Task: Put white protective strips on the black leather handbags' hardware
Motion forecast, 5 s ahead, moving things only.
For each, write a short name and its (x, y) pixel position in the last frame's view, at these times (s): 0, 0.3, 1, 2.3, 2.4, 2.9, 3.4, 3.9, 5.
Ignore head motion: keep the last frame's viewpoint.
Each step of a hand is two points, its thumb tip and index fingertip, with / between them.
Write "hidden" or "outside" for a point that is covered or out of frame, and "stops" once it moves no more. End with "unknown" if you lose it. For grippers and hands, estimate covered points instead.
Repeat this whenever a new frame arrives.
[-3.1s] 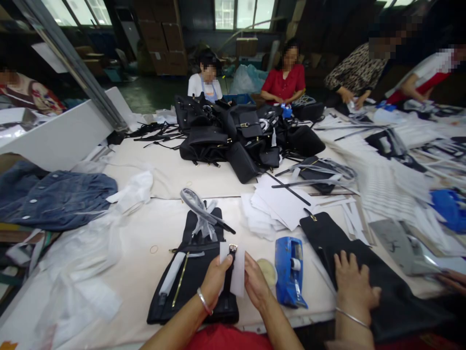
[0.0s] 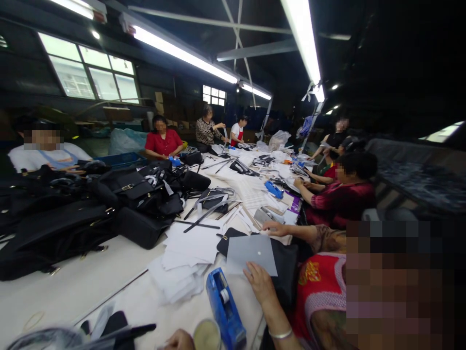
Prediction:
piece of clear tape: hidden hidden hidden hidden hidden (238, 332) (236, 333) outside hidden

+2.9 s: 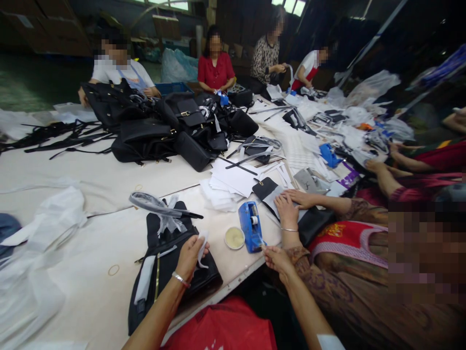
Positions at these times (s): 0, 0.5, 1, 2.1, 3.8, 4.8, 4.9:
piece of clear tape: (263, 243) (261, 243) (219, 241) hidden hidden hidden hidden
left hand: (206, 238)/(208, 243) (205, 236)/(207, 243) (203, 234)/(205, 242) (199, 229)/(206, 235) (210, 233)/(207, 231) (200, 251)/(207, 247) (202, 250)/(207, 246)
right hand: (262, 248)/(264, 251) (263, 251)/(264, 254) (221, 237)/(219, 238) (206, 231)/(205, 228) (208, 233)/(210, 237) (202, 256)/(203, 248) (203, 256)/(203, 249)

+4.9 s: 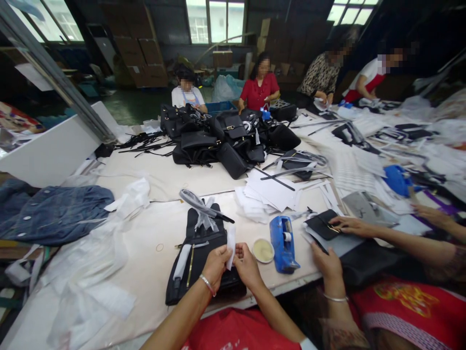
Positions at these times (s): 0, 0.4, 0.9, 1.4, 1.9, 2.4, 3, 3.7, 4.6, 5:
piece of clear tape: hidden hidden hidden hidden hidden hidden hidden hidden (295, 264) (297, 274)
left hand: (235, 248)/(239, 247) (239, 248)/(238, 252) (240, 247)/(238, 251) (243, 254)/(240, 248) (242, 250)/(243, 247) (243, 255)/(243, 245) (245, 253)/(244, 249) (243, 253)/(241, 257) stops
right hand: (233, 256)/(234, 250) (239, 263)/(237, 248) (248, 246)/(249, 245) (236, 245)/(241, 247) (237, 243)/(240, 244) (237, 245)/(237, 245) (241, 246)/(242, 247) (296, 251)/(297, 257) (296, 269)/(299, 278) (298, 279)/(301, 287)

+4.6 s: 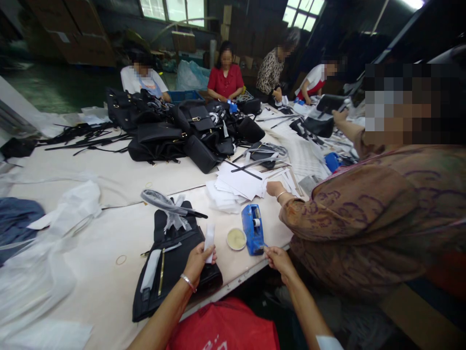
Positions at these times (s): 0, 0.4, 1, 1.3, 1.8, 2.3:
piece of clear tape: (264, 245) (265, 253) (211, 243) hidden hidden hidden
left hand: (215, 246)/(215, 249) (216, 246)/(214, 251) (215, 247)/(214, 247) (216, 247)/(215, 246) (210, 235)/(213, 245) (202, 233)/(210, 240)
right hand: (265, 249)/(268, 257) (267, 257)/(269, 263) (215, 241)/(211, 244) (216, 240)/(212, 237) (215, 238)/(217, 230) (208, 235)/(213, 227)

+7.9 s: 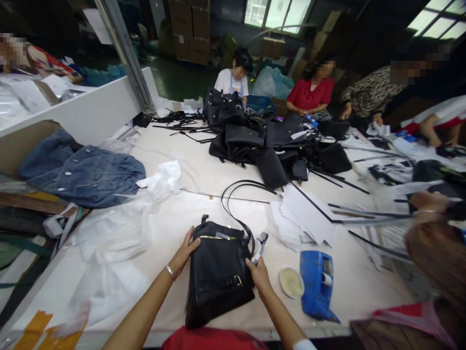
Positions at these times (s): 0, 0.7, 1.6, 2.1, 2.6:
black handbag with bare straps: (218, 272) (222, 268) (217, 269) (226, 268) (237, 283)
right hand: (249, 258)/(251, 253) (219, 224)/(223, 210) (242, 173)/(243, 167) (196, 344)/(194, 335) (204, 332)/(198, 323)

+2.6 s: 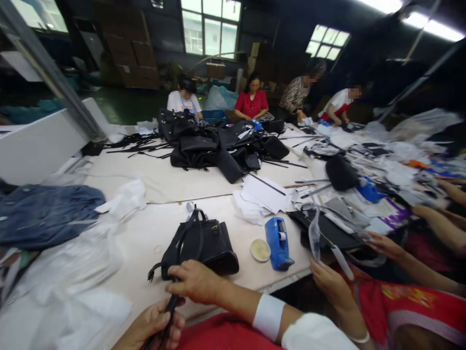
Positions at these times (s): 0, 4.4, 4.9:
right hand: (176, 293)/(171, 290) (302, 269)/(303, 263) (282, 264)/(287, 262)

